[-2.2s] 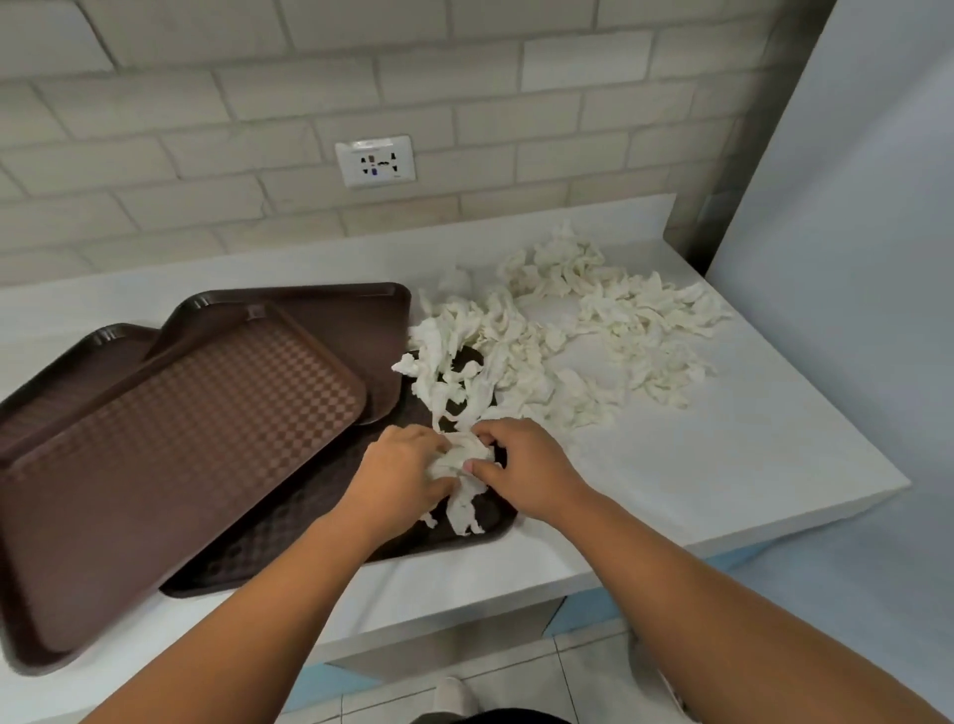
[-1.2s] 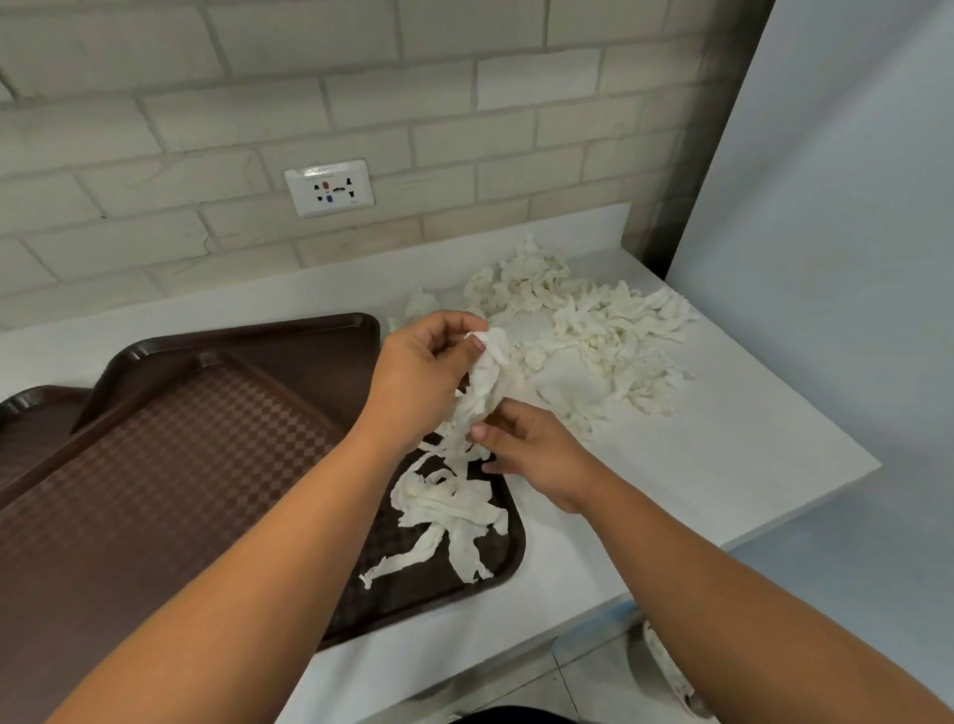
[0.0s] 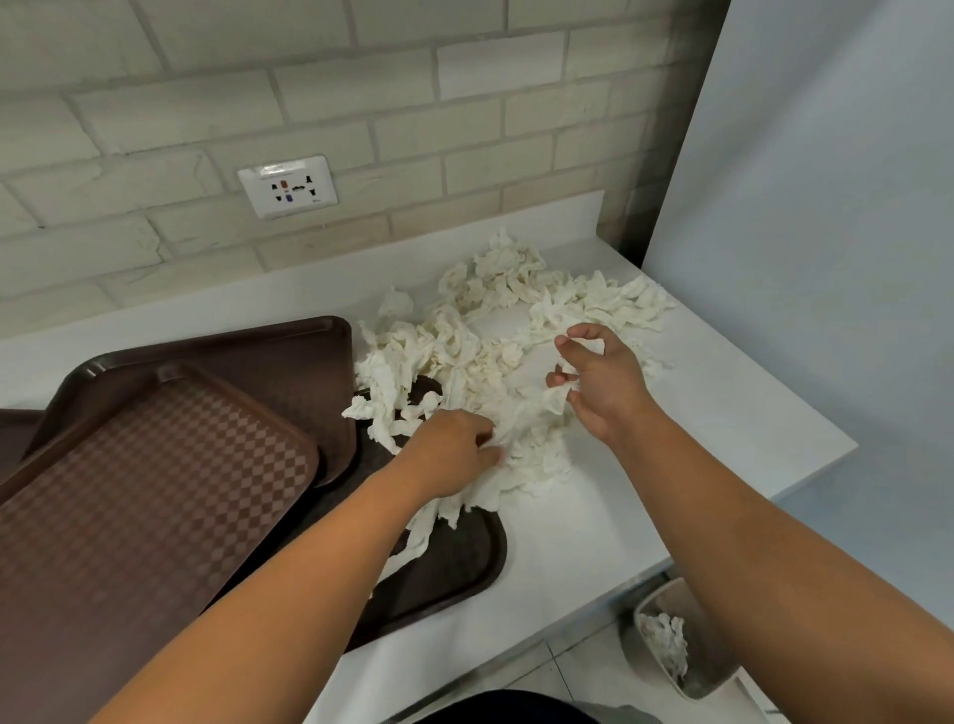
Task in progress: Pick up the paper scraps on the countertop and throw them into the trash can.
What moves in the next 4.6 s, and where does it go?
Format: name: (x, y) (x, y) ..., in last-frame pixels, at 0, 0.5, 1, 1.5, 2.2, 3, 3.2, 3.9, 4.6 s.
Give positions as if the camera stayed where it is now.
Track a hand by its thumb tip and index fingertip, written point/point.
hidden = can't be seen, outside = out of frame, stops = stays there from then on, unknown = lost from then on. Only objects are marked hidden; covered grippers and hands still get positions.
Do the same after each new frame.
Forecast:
crumpled white paper wad: (574, 369) (528, 385) (584, 415) (650, 449) outside (780, 674) (757, 677) (700, 629) hidden
small white paper scrap: hidden hidden (489, 488) (517, 403) (883, 616) (704, 626) (690, 634) hidden hidden
left hand: (502, 450)/(472, 458) (515, 369)/(514, 356) (509, 501)/(494, 466) (547, 357)/(546, 376) (854, 591)/(883, 606) (710, 630)/(703, 650) (692, 637)/(695, 636) (674, 636)/(673, 621) (719, 625)/(716, 600)
right hand: (556, 341)/(568, 337) (527, 341)/(499, 360) (565, 373)/(580, 404) (651, 363)/(657, 414) outside (755, 675)/(788, 667) (745, 678)/(762, 669) (700, 636)/(695, 621) (765, 652)/(762, 627)

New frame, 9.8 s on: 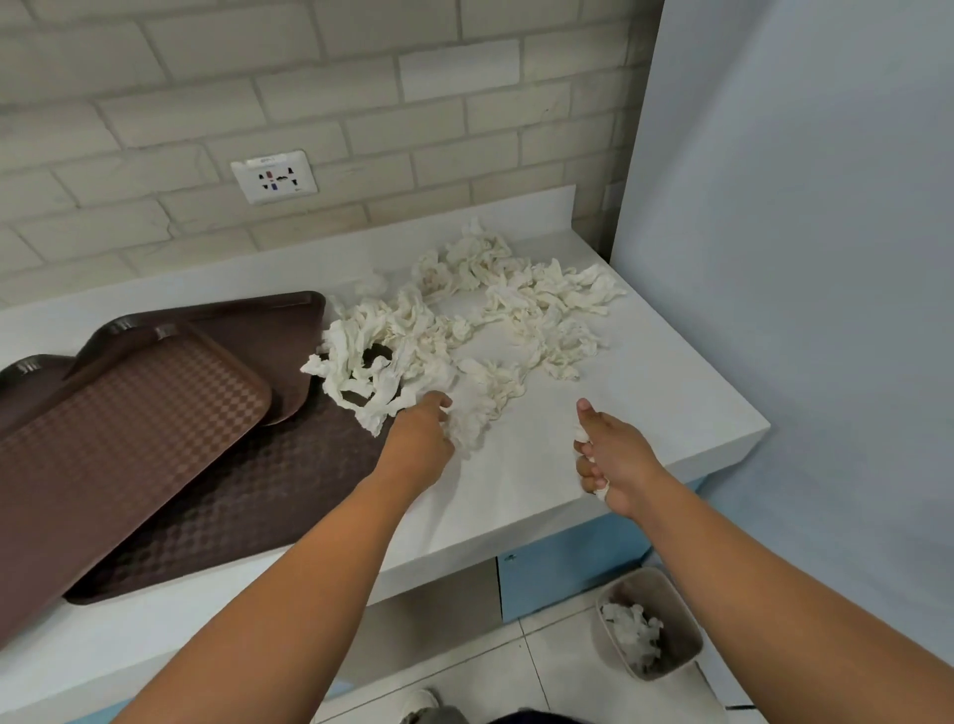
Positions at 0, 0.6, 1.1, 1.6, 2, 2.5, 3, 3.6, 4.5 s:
long white paper strip: (593, 466) (561, 483) (667, 507) (860, 716) (748, 681) (686, 662) (663, 620) hidden hidden
crumpled white paper scrap: (461, 424) (485, 473) (549, 445) (729, 597) (703, 612) (640, 612) hidden hidden hidden
left hand: (445, 442)/(446, 403) (468, 474)/(491, 445) (559, 401)/(564, 445) (735, 593)/(737, 592) (707, 608)/(690, 651) (642, 621)/(643, 619) (623, 610)/(631, 601) (675, 596)/(684, 580) (605, 415)/(617, 390)
right hand: (580, 400)/(572, 429) (563, 418)/(555, 444) (669, 470)/(671, 501) (857, 602)/(863, 657) (760, 641)/(785, 687) (694, 643)/(683, 641) (670, 617)/(669, 609) (718, 618)/(718, 596) (667, 448)/(658, 420)

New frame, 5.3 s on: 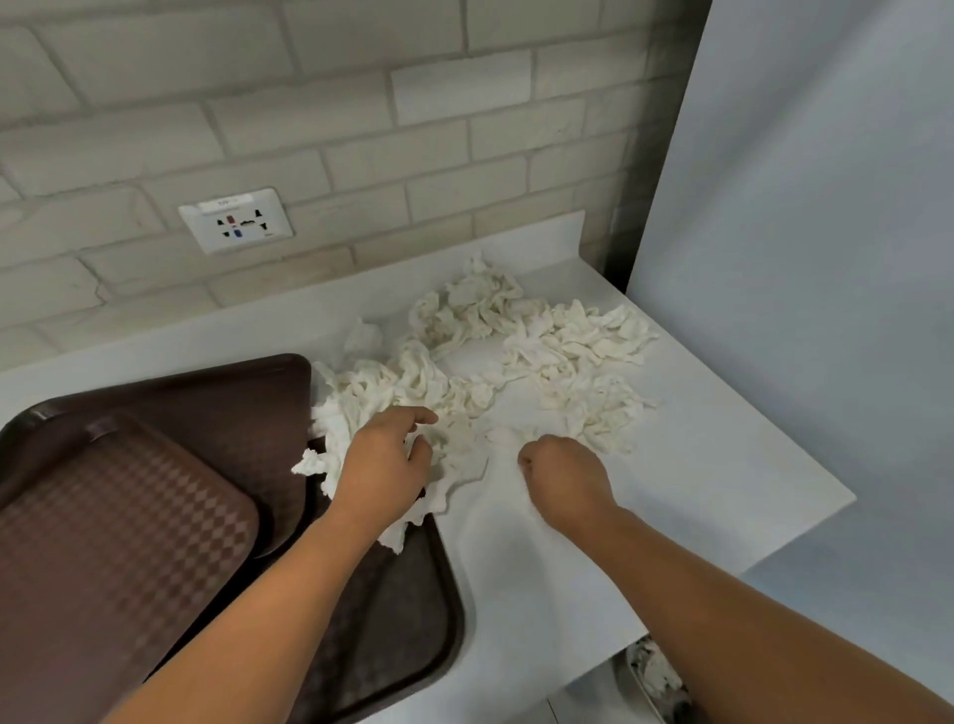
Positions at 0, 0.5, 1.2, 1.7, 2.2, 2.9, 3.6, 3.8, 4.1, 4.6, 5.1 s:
torn white paper piece: (456, 466) (460, 462) (485, 363) (838, 508) (827, 698) (694, 683) hidden hidden hidden hidden hidden
small white paper scrap: (522, 445) (564, 399) (665, 451) outside outside outside (711, 678) (698, 677) hidden hidden hidden
left hand: (419, 438)/(434, 415) (459, 445)/(457, 422) (509, 338)/(484, 382) (840, 461)/(837, 466) (816, 665)/(855, 695) (697, 675)/(694, 662) (672, 670)/(673, 651) (674, 675)/(676, 656) (705, 665)/(704, 646) (847, 672)/(843, 629) (729, 579)/(728, 533)
right hand: (541, 465)/(524, 465) (618, 384)/(582, 381) (689, 422)/(688, 454) outside (934, 721)/outside outside/(764, 719) (714, 677)/(715, 671) (708, 689)/(709, 675) (753, 697)/(749, 684) (880, 679)/(868, 642) (771, 594)/(757, 552)

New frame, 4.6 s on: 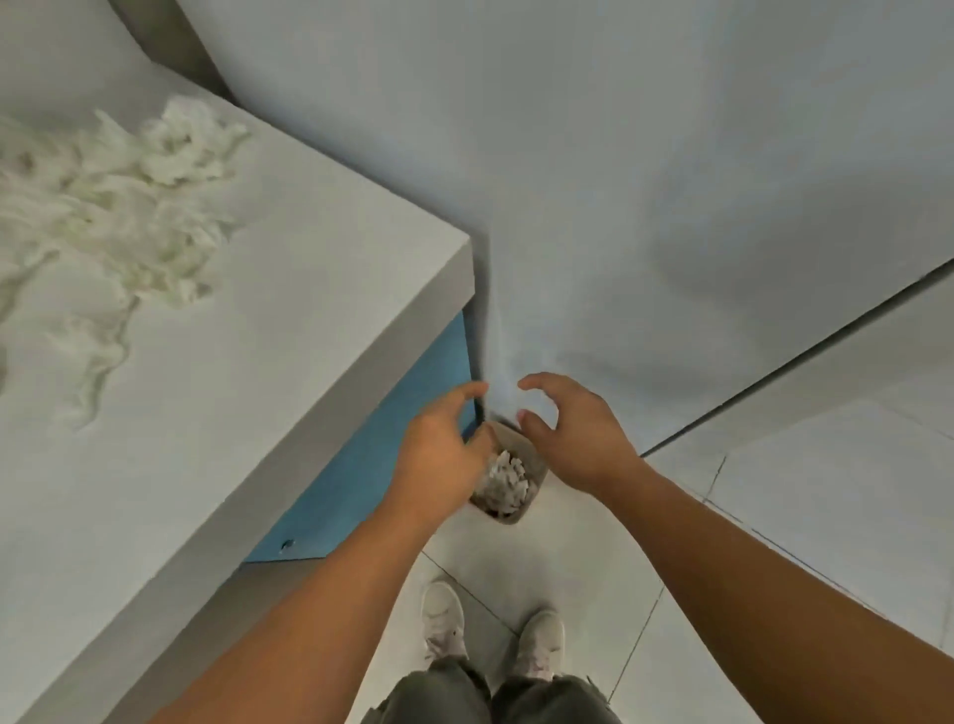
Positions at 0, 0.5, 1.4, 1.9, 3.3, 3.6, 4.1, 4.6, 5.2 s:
twisted white paper strip: hidden hidden hidden (93, 328) (433, 373) (489, 435) (497, 471) hidden hidden
tiny white paper scrap: hidden outside outside (19, 271) (576, 369) (566, 425) (538, 463) (536, 478) hidden
left hand: (491, 422)/(487, 383) (207, 400)/(204, 343) outside (106, 341)/(114, 323) (405, 428)/(417, 415) (475, 466)/(475, 455) (490, 486)/(490, 478) (485, 483)/(487, 465) (471, 481)/(479, 467)
right hand: (523, 412)/(518, 384) (284, 392)/(276, 349) (60, 389)/(76, 377) (145, 282)/(122, 282) (565, 373)/(539, 361) (561, 422)/(549, 411) (542, 469)/(542, 468) (543, 485)/(539, 480) (518, 486)/(518, 472)

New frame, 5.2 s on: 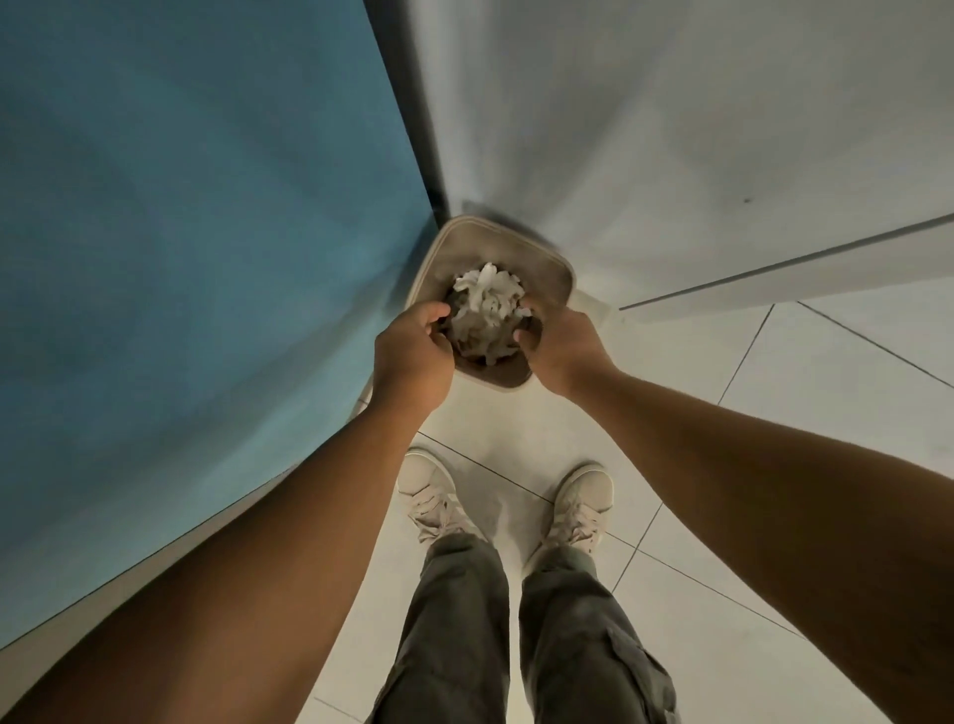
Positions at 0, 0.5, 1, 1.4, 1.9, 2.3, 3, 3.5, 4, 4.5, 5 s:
large white paper strip: hidden hidden hidden hidden hidden hidden hidden hidden hidden (473, 244) (477, 299)
small white paper scrap: hidden hidden hidden hidden hidden hidden hidden hidden hidden (816, 208) (628, 302)
left hand: (432, 334)/(445, 305) (484, 325)/(478, 154) unknown
right hand: (521, 327)/(518, 301) (796, 333)/(760, 167) unknown

